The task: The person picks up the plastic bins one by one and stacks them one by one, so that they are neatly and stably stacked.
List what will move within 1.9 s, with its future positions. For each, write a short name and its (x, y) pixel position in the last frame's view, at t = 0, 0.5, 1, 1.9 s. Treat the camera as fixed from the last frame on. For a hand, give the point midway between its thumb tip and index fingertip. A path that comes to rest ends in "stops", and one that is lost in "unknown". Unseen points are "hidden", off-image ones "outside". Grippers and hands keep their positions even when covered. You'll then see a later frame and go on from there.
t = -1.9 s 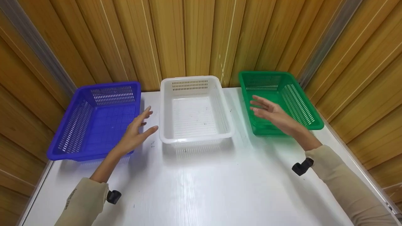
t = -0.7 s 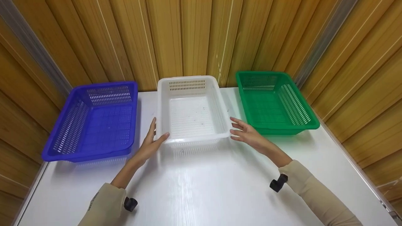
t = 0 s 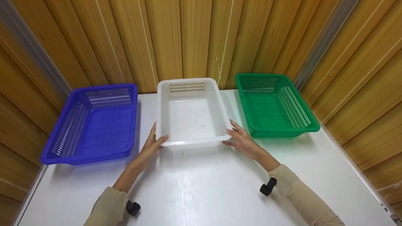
white plastic basket: (191, 114) (191, 114) (192, 111) (182, 98)
left hand: (164, 130) (162, 131) (162, 127) (146, 115)
right hand: (232, 127) (229, 128) (232, 126) (226, 115)

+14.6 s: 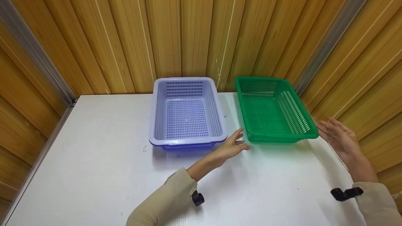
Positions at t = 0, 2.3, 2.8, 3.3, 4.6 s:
green plastic basket: (271, 110) (280, 112) (286, 111) (284, 108) hidden
left hand: (250, 139) (256, 127) (258, 123) (254, 119) unknown

